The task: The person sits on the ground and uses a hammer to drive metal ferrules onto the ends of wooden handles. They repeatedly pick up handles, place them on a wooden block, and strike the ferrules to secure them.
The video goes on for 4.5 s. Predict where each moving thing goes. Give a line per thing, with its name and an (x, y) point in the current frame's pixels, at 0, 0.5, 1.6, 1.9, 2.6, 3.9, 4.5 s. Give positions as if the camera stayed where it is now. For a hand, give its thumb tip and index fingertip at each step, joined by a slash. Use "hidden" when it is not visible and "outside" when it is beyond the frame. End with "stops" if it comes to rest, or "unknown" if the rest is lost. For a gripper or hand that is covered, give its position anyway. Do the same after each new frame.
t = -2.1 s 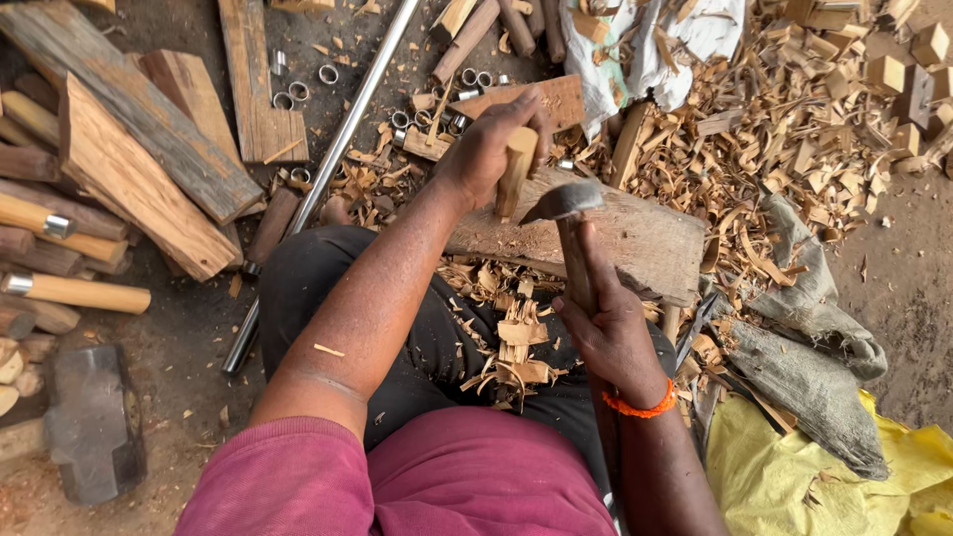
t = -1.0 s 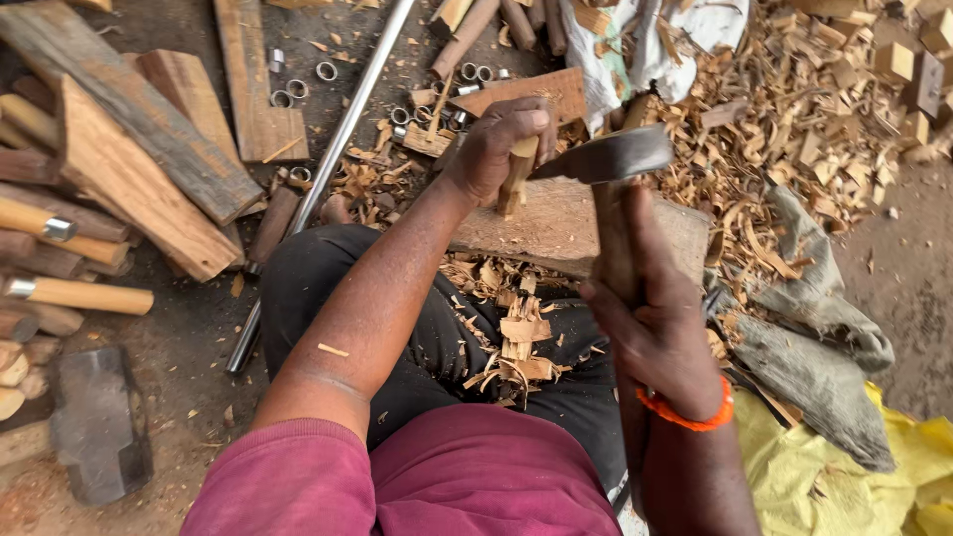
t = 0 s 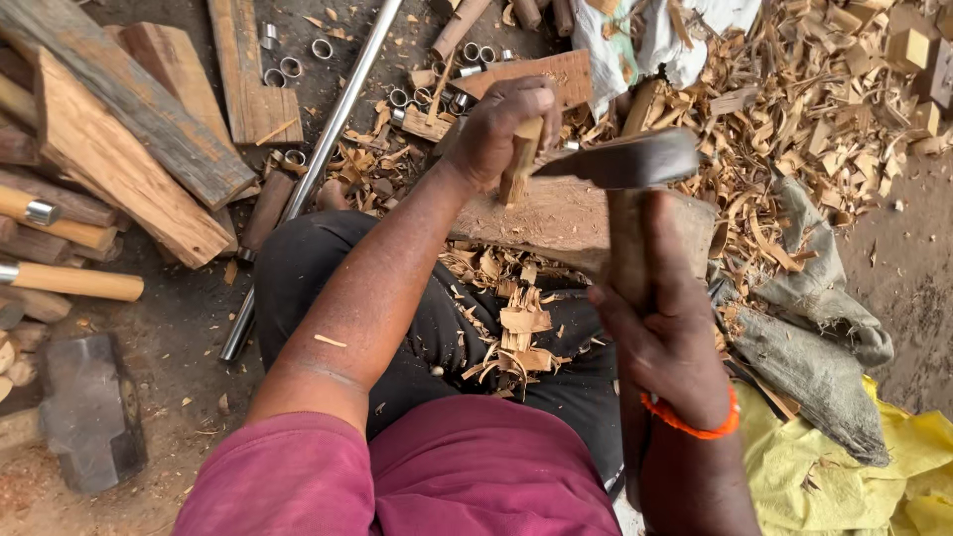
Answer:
steel-headed adze hammer with wooden shaft: (627, 223) (638, 222) (566, 227) (578, 235) (636, 223) (693, 251) (595, 223)
left hand: (543, 105)/(543, 135) (537, 97)/(540, 129) (547, 93)/(546, 125) (518, 58)/(540, 111) (555, 103)/(558, 144) (559, 104)/(557, 141) (554, 96)/(556, 131)
right hand: (598, 297)/(650, 197) (602, 298)/(664, 201) (558, 294)/(594, 201) (569, 304)/(599, 223) (608, 291)/(679, 180) (636, 305)/(727, 200) (584, 285)/(641, 173)

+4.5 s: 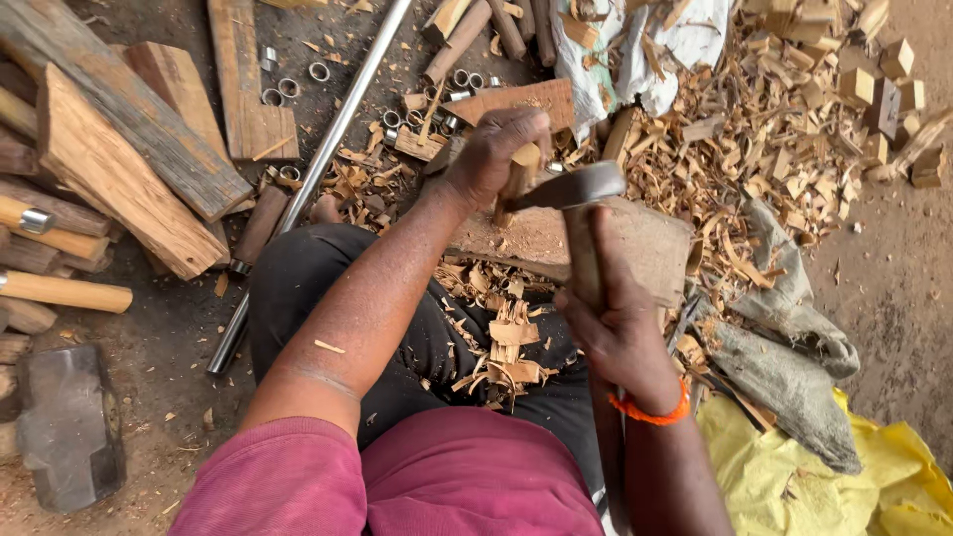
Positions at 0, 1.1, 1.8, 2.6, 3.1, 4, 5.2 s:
steel-headed adze hammer with wooden shaft: (579, 238) (606, 246) (583, 240) (621, 249) (593, 252) (609, 249) (564, 243)
left hand: (540, 121)/(542, 152) (535, 122)/(540, 153) (538, 125)/(537, 150) (525, 115)/(530, 141) (537, 118)/(521, 136) (551, 146)/(531, 147) (569, 135)/(523, 136)
right hand: (570, 297)/(621, 191) (587, 316)/(629, 226) (562, 304)/(597, 210) (596, 316)/(647, 224) (569, 315)/(611, 225) (589, 318)/(636, 230) (553, 302)/(583, 214)

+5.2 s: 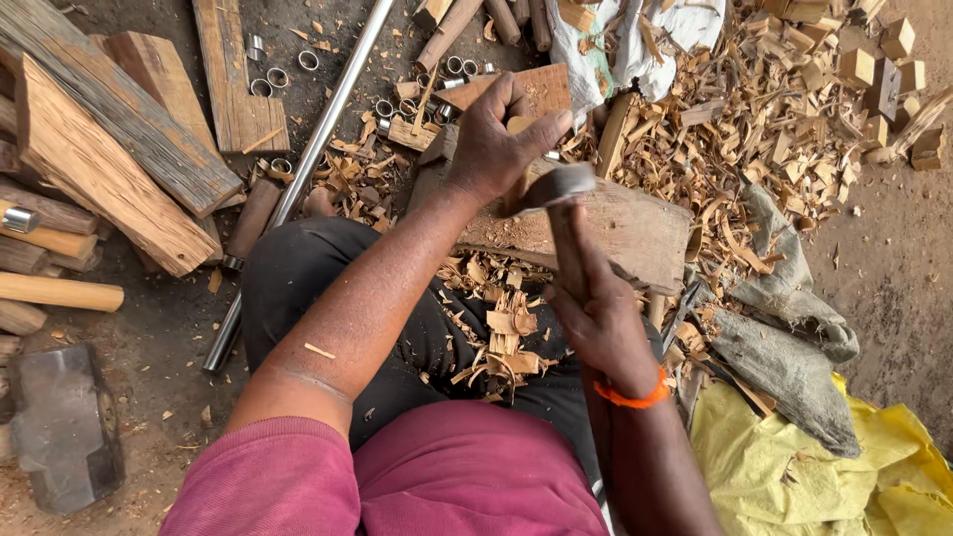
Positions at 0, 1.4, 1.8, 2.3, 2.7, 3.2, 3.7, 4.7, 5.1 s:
steel-headed adze hammer with wooden shaft: (563, 232) (581, 244) (675, 249) (727, 255) (744, 254) (657, 238) (664, 236) (679, 233) (640, 227)
short light wooden handle piece: (515, 167) (504, 170) (501, 181) (504, 185) (507, 185) (508, 182) (500, 183) (498, 175) (503, 175)
left hand: (566, 122)/(519, 124) (519, 93)/(519, 127) (535, 120)/(524, 149) (540, 121)/(530, 158) (546, 123)/(535, 159) (544, 119)/(536, 148) (532, 121)/(525, 151) (528, 103)/(522, 141) (535, 103)/(529, 141)
right hand: (552, 292)/(582, 202) (560, 300)/(604, 227) (631, 311)/(720, 213) (661, 305)/(807, 191) (663, 316)/(795, 220) (622, 310)/(696, 210) (616, 293)/(673, 202) (624, 301)/(718, 201) (605, 294)/(680, 192)

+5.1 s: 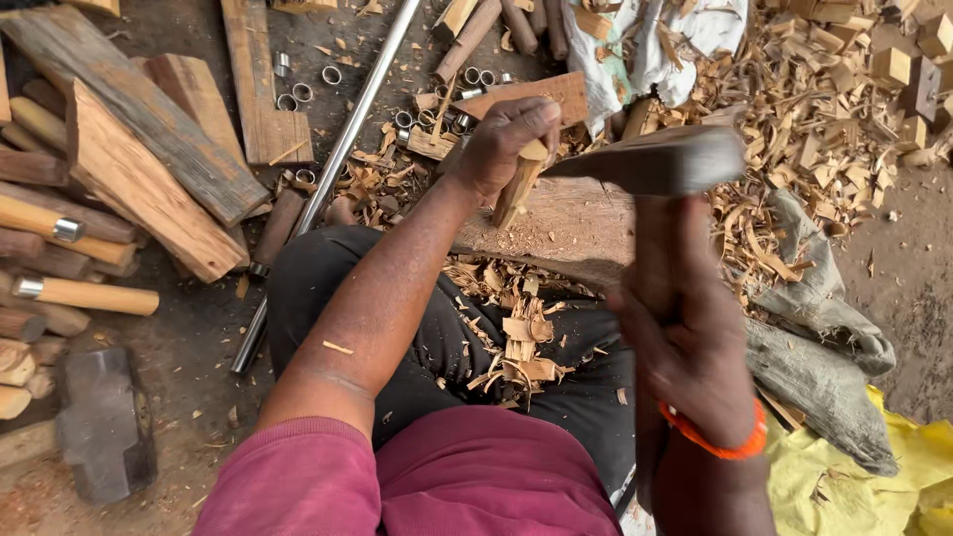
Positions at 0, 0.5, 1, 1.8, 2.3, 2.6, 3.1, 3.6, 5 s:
steel-headed adze hammer with wooden shaft: (655, 235) (668, 242) (662, 246) (589, 236) (597, 244) (549, 246) (557, 251) (676, 249) (579, 246)
left hand: (551, 111)/(545, 148) (548, 112)/(545, 147) (543, 106)/(543, 145) (547, 122)/(538, 145) (543, 110)/(542, 135) (543, 107)/(531, 128) (538, 102)/(538, 139) (549, 128)/(542, 161) (513, 78)/(535, 128)
right hand: (620, 302)/(696, 200) (630, 319)/(706, 214) (633, 316)/(707, 227) (570, 296)/(601, 213) (581, 309)/(612, 224) (548, 306)/(565, 217) (552, 308)/(575, 225) (640, 311)/(718, 208) (569, 308)/(595, 230)

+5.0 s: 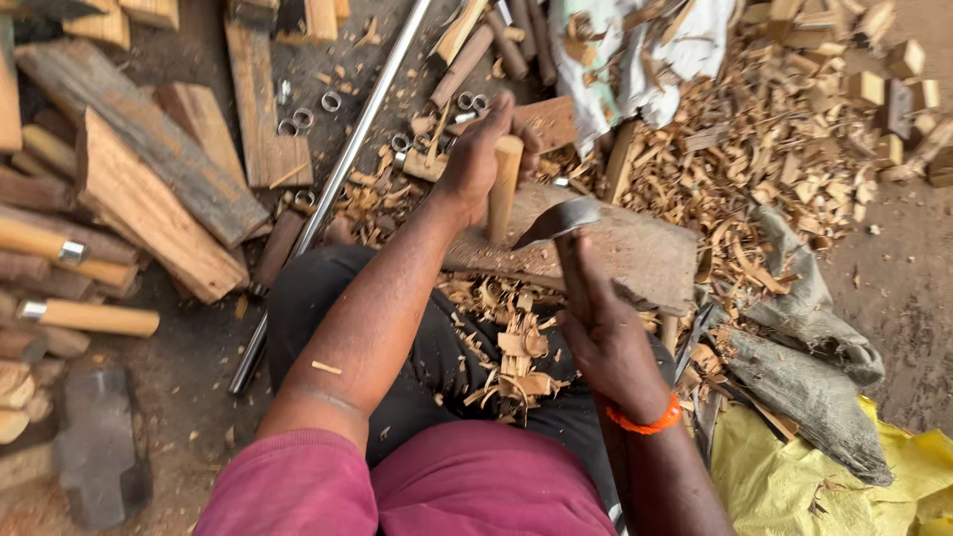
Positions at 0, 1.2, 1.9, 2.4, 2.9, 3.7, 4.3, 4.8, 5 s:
steel-headed adze hammer with wooden shaft: (572, 262) (612, 238) (657, 261) (665, 264) (608, 266) (580, 254) (657, 247) (575, 259) (636, 260)
short light wooden handle piece: (503, 189) (513, 208) stops
left hand: (504, 103)/(526, 150) (538, 153)/(537, 177) (540, 151)/(540, 171) (542, 149)/(538, 170) (536, 144)/(533, 165) (548, 158)/(536, 170) (545, 156)/(535, 168) (525, 125)/(530, 171) (546, 148)/(541, 180)
right hand: (563, 324)/(587, 247) (600, 297)/(645, 200) (625, 323)/(687, 222) (624, 326)/(694, 228) (589, 323)/(623, 230) (568, 310)/(599, 221) (625, 314)/(687, 218) (570, 316)/(594, 238) (613, 325)/(663, 232)

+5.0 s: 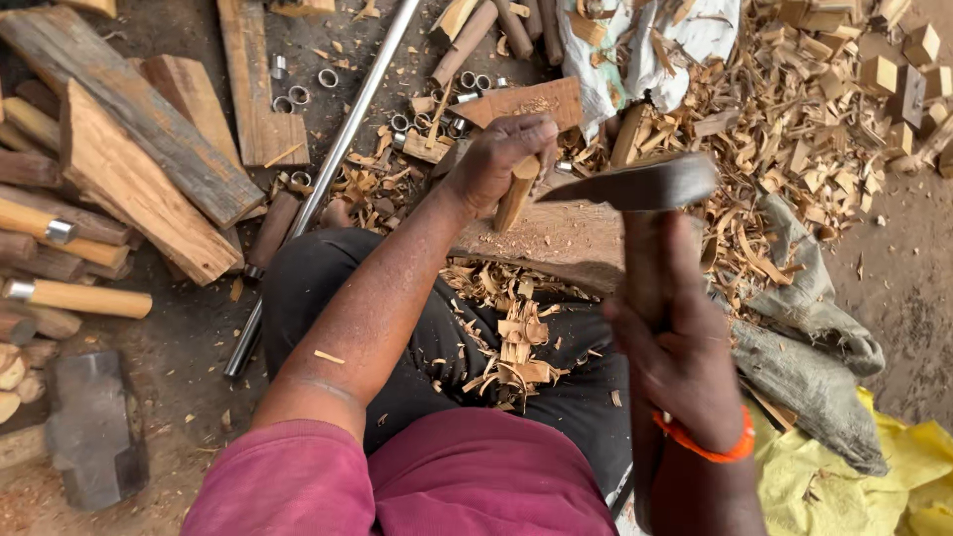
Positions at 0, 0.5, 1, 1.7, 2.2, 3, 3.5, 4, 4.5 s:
steel-headed adze hammer with wooden shaft: (642, 247) (633, 240) (614, 244) (546, 250) (561, 244) (648, 274) (644, 264) (640, 277) (645, 295)
short light wooden handle piece: (515, 192) (516, 192) (515, 189) (517, 181) (518, 182) (533, 167) (555, 160) (321, 5) (317, 39)
left hand: (551, 130)/(545, 163) (550, 128)/(543, 161) (547, 123)/(542, 158) (548, 117)/(540, 150) (546, 119)/(538, 153) (537, 117)/(562, 121) (557, 187)/(544, 158) (351, 35)/(329, 2) (342, 68)/(317, 25)
right hand: (616, 313)/(671, 218) (616, 311)/(669, 216) (599, 310)/(641, 222) (549, 306)/(563, 217) (553, 305)/(580, 216) (617, 310)/(677, 248) (612, 297)/(676, 232) (610, 315)/(668, 250) (615, 333)/(673, 271)

